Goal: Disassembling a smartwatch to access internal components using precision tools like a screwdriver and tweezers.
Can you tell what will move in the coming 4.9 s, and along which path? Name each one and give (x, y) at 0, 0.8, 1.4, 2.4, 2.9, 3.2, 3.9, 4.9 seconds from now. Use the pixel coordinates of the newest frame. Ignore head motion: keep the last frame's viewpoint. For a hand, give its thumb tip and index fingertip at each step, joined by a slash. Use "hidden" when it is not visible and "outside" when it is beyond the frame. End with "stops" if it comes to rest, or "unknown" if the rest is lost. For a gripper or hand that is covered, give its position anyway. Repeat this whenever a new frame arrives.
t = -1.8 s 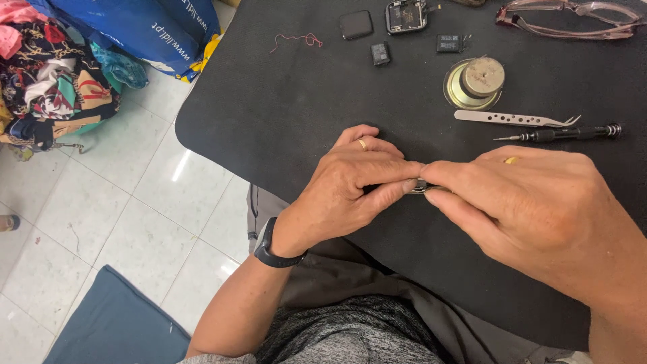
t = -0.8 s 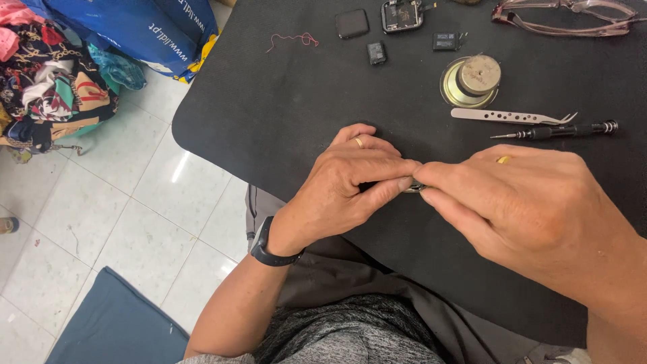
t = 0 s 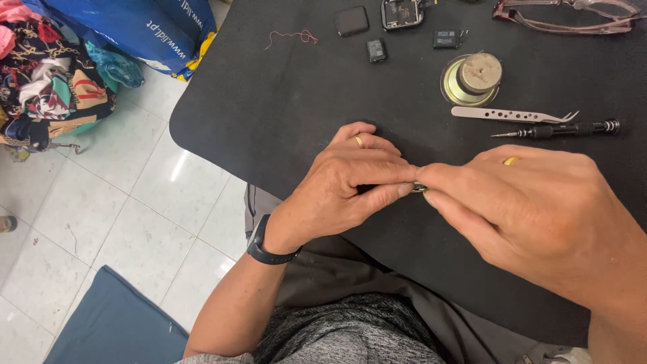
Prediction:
right hand: (434, 181)/(421, 176) (432, 179)/(420, 171) (423, 177)/(432, 172) (437, 181)/(414, 165) (432, 177)/(414, 171) (436, 182)/(414, 168) (435, 184)/(407, 176) (425, 176)/(417, 164)

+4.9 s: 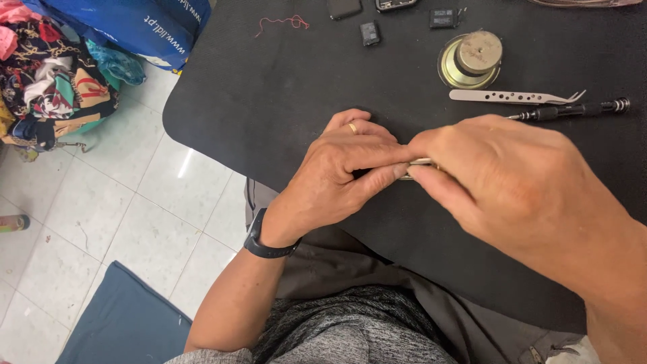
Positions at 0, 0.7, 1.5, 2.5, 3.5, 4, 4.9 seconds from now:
right hand: (420, 163)/(411, 150) (412, 164)/(414, 158) (420, 162)/(427, 161) (424, 176)/(404, 177) (418, 169)/(419, 167) (422, 170)/(417, 173) (423, 168)/(418, 161)

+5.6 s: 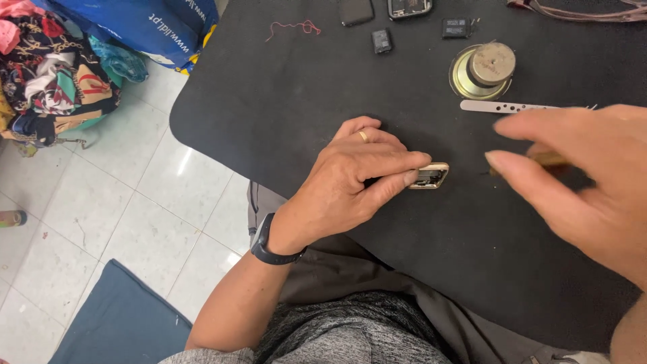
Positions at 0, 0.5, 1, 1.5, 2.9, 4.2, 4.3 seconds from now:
open gold smartwatch case: (428, 176) (431, 169) (439, 174) (441, 187) (445, 180) stops
small wooden-handled brush: (541, 162) (506, 151) (506, 149) (505, 149) (499, 152) hidden hidden
left hand: (412, 174)/(428, 160) (423, 164)/(432, 146) (428, 192)/(445, 150) (427, 188)/(460, 171) (428, 185)/(458, 159) (433, 190)/(464, 154) (433, 190)/(464, 154)
right hand: (490, 156)/(499, 127) (483, 142)/(472, 117) (484, 142)/(472, 119) (479, 139)/(471, 118) (480, 138)/(468, 121) (494, 148)/(482, 130) (491, 147)/(481, 131)

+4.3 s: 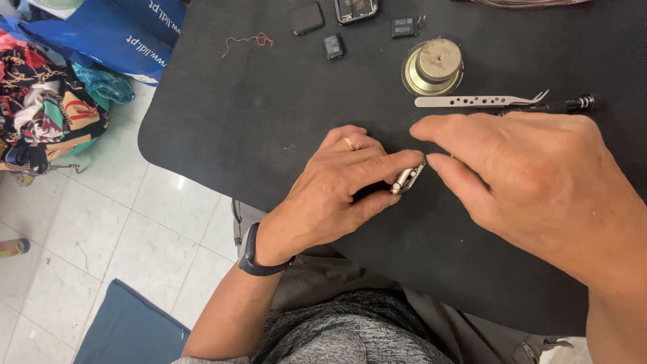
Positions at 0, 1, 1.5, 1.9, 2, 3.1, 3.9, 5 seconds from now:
right hand: (441, 146)/(426, 132) (421, 166)/(408, 159) (420, 167)/(411, 169) (422, 170)/(405, 182) (424, 172)/(403, 184) (430, 174)/(456, 208) (440, 191)/(409, 184) (425, 176)/(436, 205)

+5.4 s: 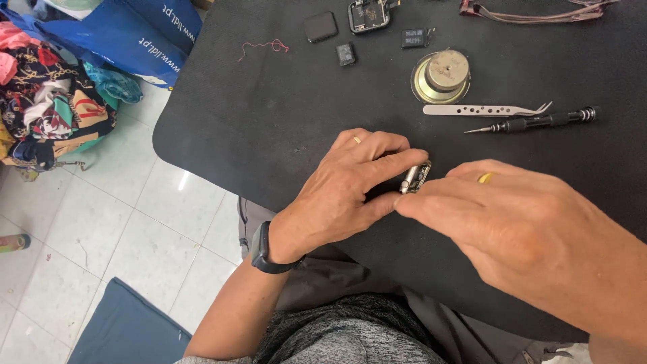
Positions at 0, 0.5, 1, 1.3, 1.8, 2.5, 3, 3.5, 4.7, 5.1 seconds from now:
right hand: (440, 204)/(408, 210) (439, 189)/(412, 192) (433, 185)/(423, 178) (432, 179)/(429, 185) (425, 182)/(425, 179) (437, 193)/(412, 192) (432, 188)/(423, 186) (428, 182)/(429, 189) (431, 177)/(423, 180) (424, 177)/(432, 185)

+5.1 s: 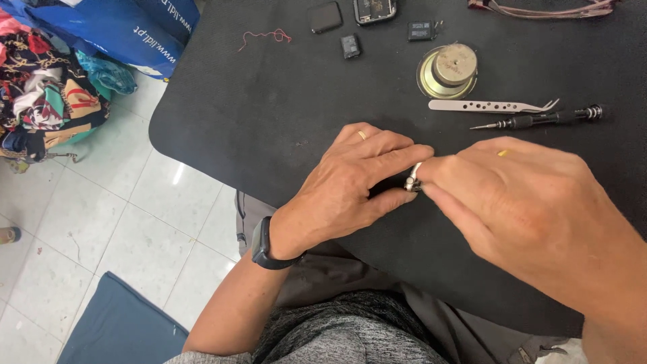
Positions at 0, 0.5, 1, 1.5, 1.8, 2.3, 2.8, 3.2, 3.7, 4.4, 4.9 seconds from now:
open gold smartwatch case: (416, 179) (419, 173) (416, 173) (417, 173) (417, 171) (420, 178) (420, 171) (419, 168) (422, 166) (440, 180) hidden
small wooden-handled brush: hidden (537, 149) (506, 154) (502, 153) (501, 154) (500, 155) (507, 153) (511, 146) (513, 145) (519, 142) (526, 136)
left hand: (413, 192)/(429, 152) (414, 193)/(426, 152) (407, 188)/(426, 157) (408, 189)/(426, 153) (409, 190)/(424, 150) (406, 185)/(432, 161) (409, 191)/(424, 146) (418, 190)/(412, 149) (420, 189)/(413, 148) (457, 213)/(420, 166) (452, 188)/(465, 170)
right hand: (431, 175)/(440, 182) (507, 143)/(504, 119) (489, 151)/(467, 122) (478, 149)/(465, 124) (477, 151)/(464, 126) (486, 153)/(464, 128) (492, 158)/(467, 123) (486, 151)/(473, 116) (485, 149)/(474, 114) (489, 149)/(478, 114) (493, 146)/(487, 103)

